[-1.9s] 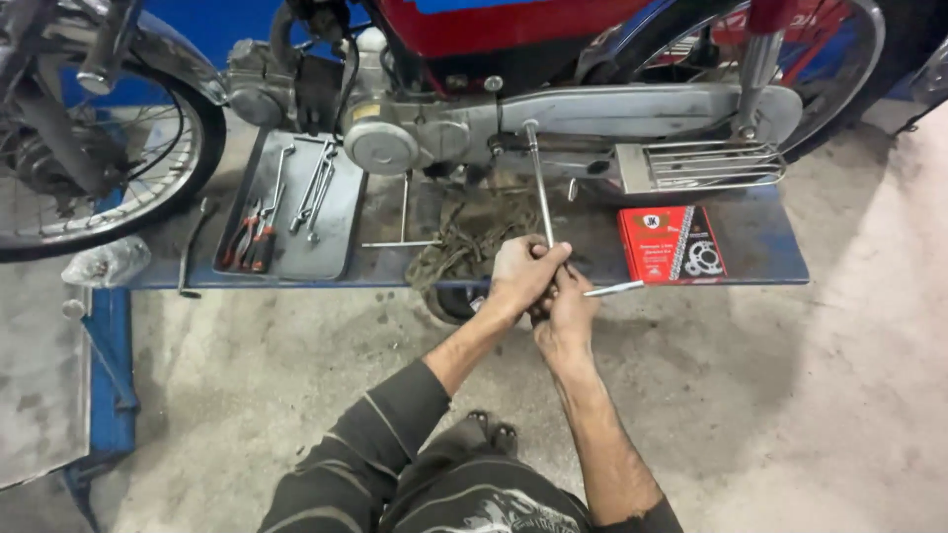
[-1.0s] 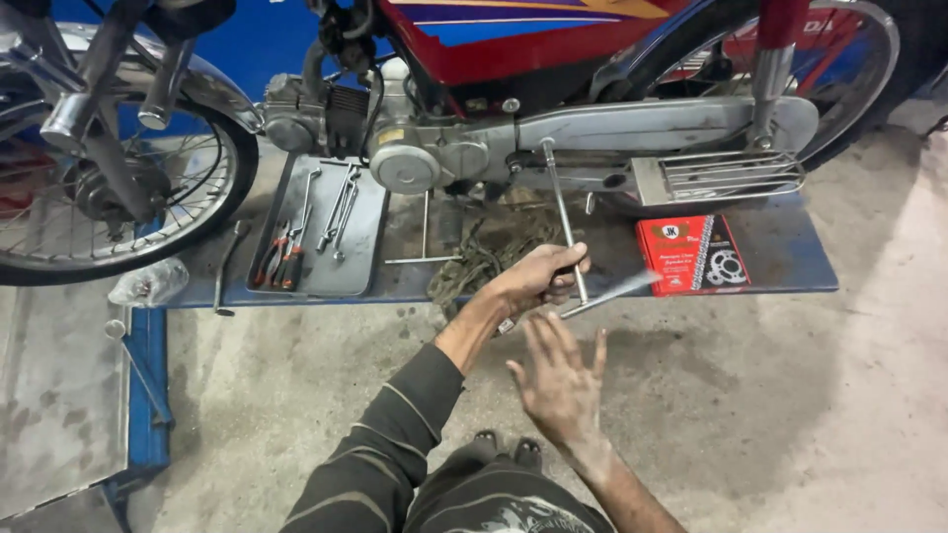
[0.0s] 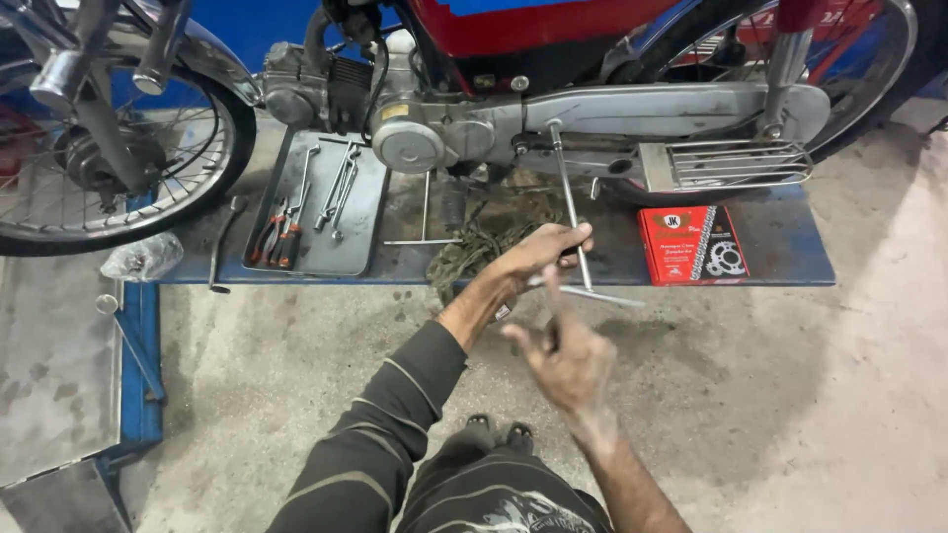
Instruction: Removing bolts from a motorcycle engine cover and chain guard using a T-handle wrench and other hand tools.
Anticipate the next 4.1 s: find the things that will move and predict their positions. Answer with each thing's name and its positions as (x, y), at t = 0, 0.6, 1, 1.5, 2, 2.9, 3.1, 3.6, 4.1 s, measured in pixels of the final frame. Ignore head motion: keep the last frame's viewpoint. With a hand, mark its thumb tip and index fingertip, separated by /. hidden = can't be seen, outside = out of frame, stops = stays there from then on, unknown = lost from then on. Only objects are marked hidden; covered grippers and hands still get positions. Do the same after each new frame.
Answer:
long chrome T-handle socket wrench: (573, 219) (569, 207) (570, 213) (571, 215) (572, 213) (569, 215) (566, 216) (676, 234) (814, 234)
left hand: (588, 224)/(584, 248) (590, 221)/(588, 248) (587, 222)/(585, 247) (586, 217)/(584, 243) (586, 215)/(586, 242) (548, 124)/(540, 146) (555, 121)/(549, 148) (640, 147)/(652, 164) (806, 191)/(821, 196)
right hand: (504, 325)/(543, 308) (575, 284)/(604, 271) (564, 290)/(591, 277) (583, 305)/(616, 291) (563, 306)/(580, 308) (573, 268)/(579, 251) (573, 267)/(577, 247) (677, 285)/(674, 273) (825, 272)/(809, 259)

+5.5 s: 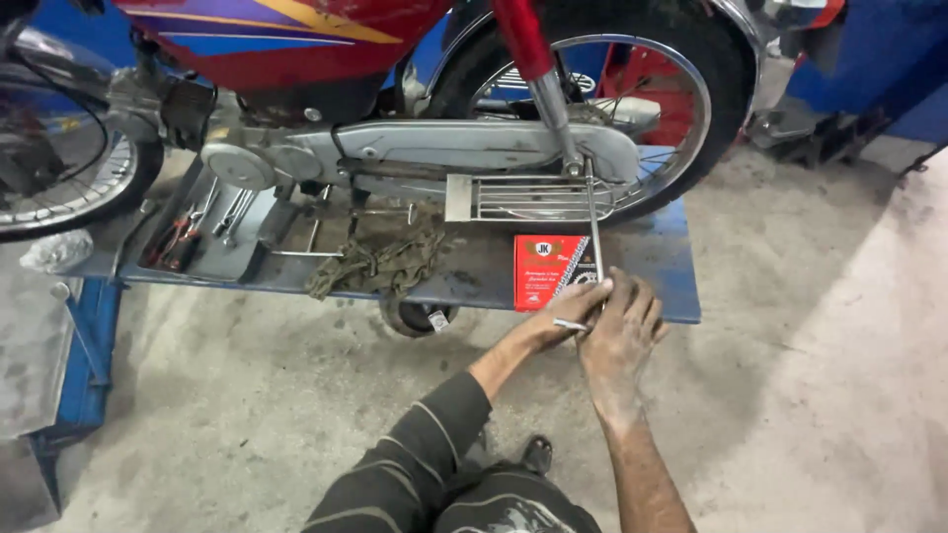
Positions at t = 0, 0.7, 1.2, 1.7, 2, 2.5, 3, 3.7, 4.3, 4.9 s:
long chrome T-handle socket wrench: (597, 249) (597, 249) (596, 250) (592, 247) (592, 247) (586, 252) (578, 251) (582, 257) (520, 298) (550, 287)
left hand: (614, 282)/(612, 304) (617, 277)/(611, 298) (615, 273)/(609, 294) (606, 266)/(601, 288) (605, 259)/(600, 282) (600, 251)/(596, 277) (590, 246)/(588, 277) (590, 275)/(581, 306) (539, 296)/(550, 305) (549, 243)/(557, 260)
right hand: (602, 294)/(611, 265) (585, 350)/(576, 356) (571, 343)/(574, 338) (593, 348)/(604, 353) (595, 347)/(617, 322) (549, 365)/(583, 321) (633, 175)/(629, 180) (595, 158)/(606, 162) (544, 334)/(543, 314) (546, 322)/(539, 311)

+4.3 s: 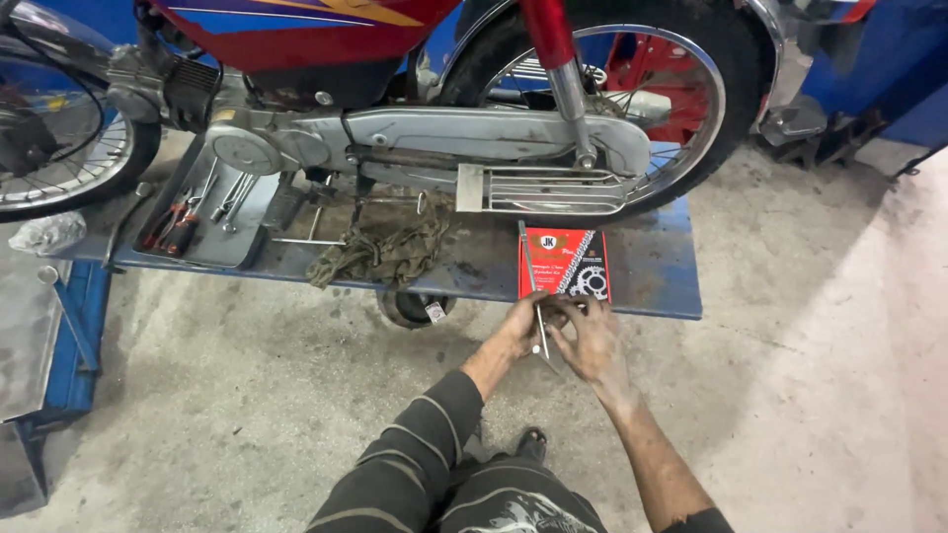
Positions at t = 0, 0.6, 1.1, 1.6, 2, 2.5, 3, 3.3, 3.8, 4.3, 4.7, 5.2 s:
long chrome T-handle socket wrench: (533, 293) (564, 285) (560, 280) (550, 280) (551, 275) (566, 281) (563, 282) (560, 288) (552, 287) (550, 286) (553, 289) (554, 302)
left hand: (551, 292)/(562, 301) (562, 239)/(569, 257) (564, 235)/(569, 250) (562, 282)/(546, 304) (549, 287)/(556, 304) (563, 241)/(570, 277) (549, 233)/(565, 274) (547, 234)/(559, 275) (559, 227)/(554, 240) (549, 227)/(561, 233) (556, 222)/(551, 227) (547, 225)/(551, 227)
right hand: (558, 330)/(558, 310) (560, 317)/(553, 306) (555, 309)/(547, 302) (547, 311)/(547, 313) (541, 305)/(547, 300) (562, 367)/(555, 353) (558, 364)/(528, 357) (563, 353)/(573, 361) (558, 280)/(546, 295) (533, 292)/(546, 298) (549, 285)/(540, 287) (548, 300)/(546, 301)

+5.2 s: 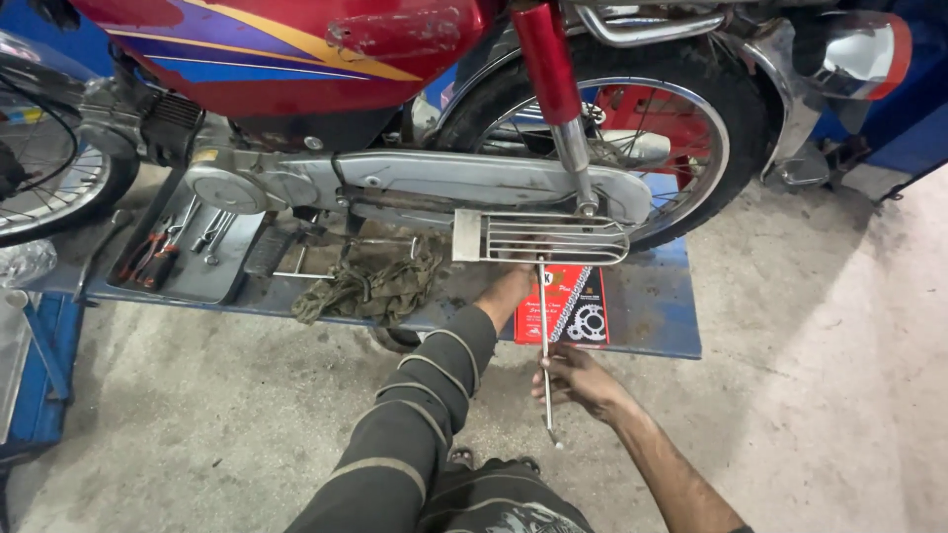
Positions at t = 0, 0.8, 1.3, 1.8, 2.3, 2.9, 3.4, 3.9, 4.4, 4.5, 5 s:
long chrome T-handle socket wrench: (545, 348) (506, 346) (381, 328) (342, 288) (325, 243) (309, 253) stops
left hand: (538, 267)/(541, 268) (464, 323)/(470, 322) (342, 308)/(345, 311) (270, 283)/(277, 282) (261, 267)/(262, 267) (273, 259)/(272, 261) (320, 319)/(327, 302) (354, 285)/(364, 291) (462, 252)/(463, 248) (468, 229)/(454, 242) (458, 228)/(454, 229)
right hand: (540, 359)/(537, 358) (497, 367)/(498, 360) (346, 344)/(351, 342) (301, 306)/(308, 300) (264, 257)/(275, 251) (275, 275)/(281, 274) (387, 291)/(387, 305) (424, 276)/(425, 276) (575, 286)/(596, 265) (588, 284)/(609, 261) (600, 267)/(620, 240)

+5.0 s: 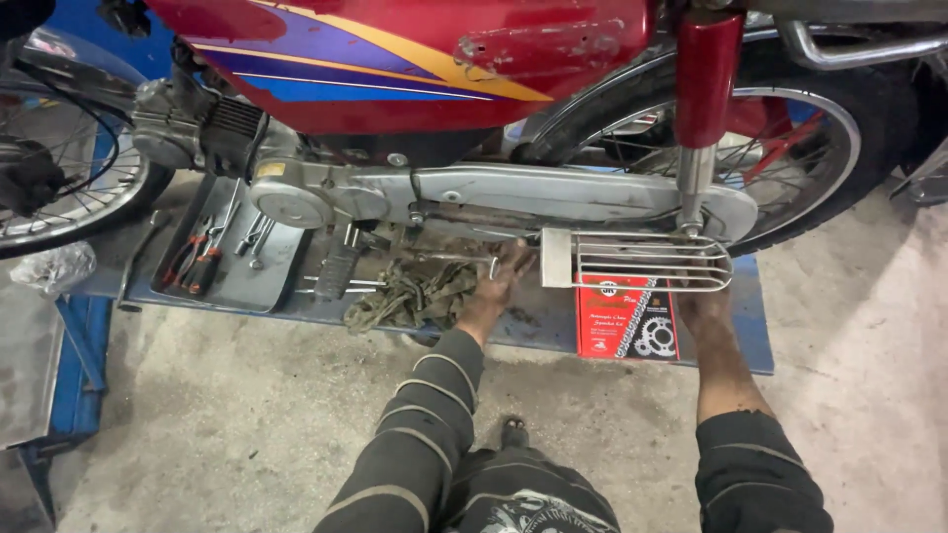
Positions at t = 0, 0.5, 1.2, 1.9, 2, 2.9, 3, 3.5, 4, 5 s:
left hand: (526, 240)/(515, 237) (525, 280)/(508, 239) (525, 288)/(518, 248) (521, 241)/(489, 247) (517, 253)/(488, 254) (519, 249)/(515, 237) (519, 249)/(519, 240) (514, 259)/(521, 241) (511, 265)/(517, 245) (512, 270)/(492, 238)
right hand: (665, 276)/(687, 248) (739, 308)/(758, 271) (689, 261)/(709, 223) (694, 255)/(715, 221) (694, 255)/(707, 229) (726, 247)/(709, 239) (737, 240)/(724, 240) (732, 225)/(721, 243) (722, 217)/(707, 220) (697, 248)/(690, 257)

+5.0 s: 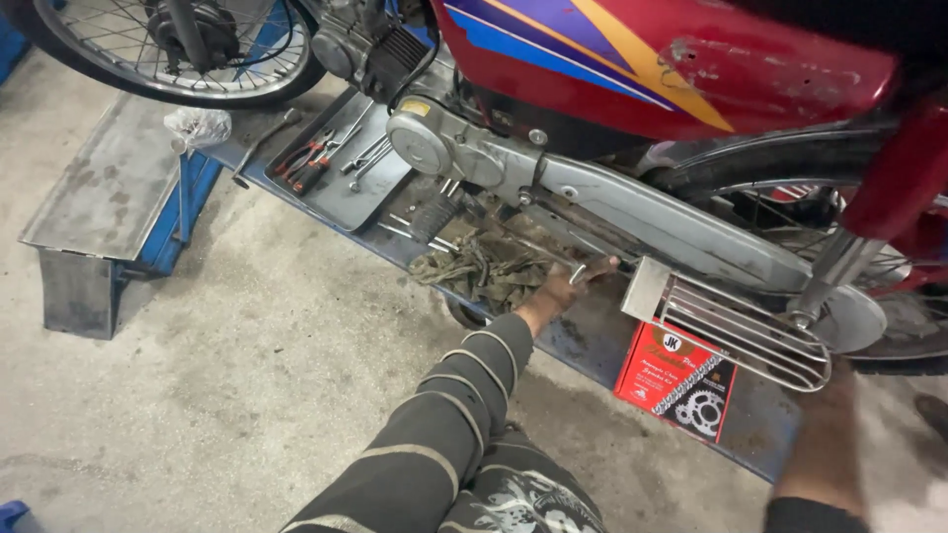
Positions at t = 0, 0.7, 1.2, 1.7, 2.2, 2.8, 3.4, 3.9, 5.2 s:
pliers with orange and black handles: (301, 157) (301, 157) (301, 157) (307, 161) (304, 149) (366, 210) (575, 338) (748, 411) outside
left hand: (602, 287)/(591, 250) (466, 261)/(461, 257) (302, 200)/(302, 197) (298, 185)/(293, 176) (252, 146)/(251, 152) (323, 199)/(333, 207) (564, 329)/(556, 324) (728, 394)/(711, 378) (815, 356)/(798, 344)
right hand: (791, 344)/(779, 351) (486, 271)/(510, 280) (316, 203)/(321, 205) (299, 154)/(316, 149) (293, 134)/(316, 148) (349, 202)/(358, 213) (563, 349)/(560, 340) (749, 429)/(746, 412) outside

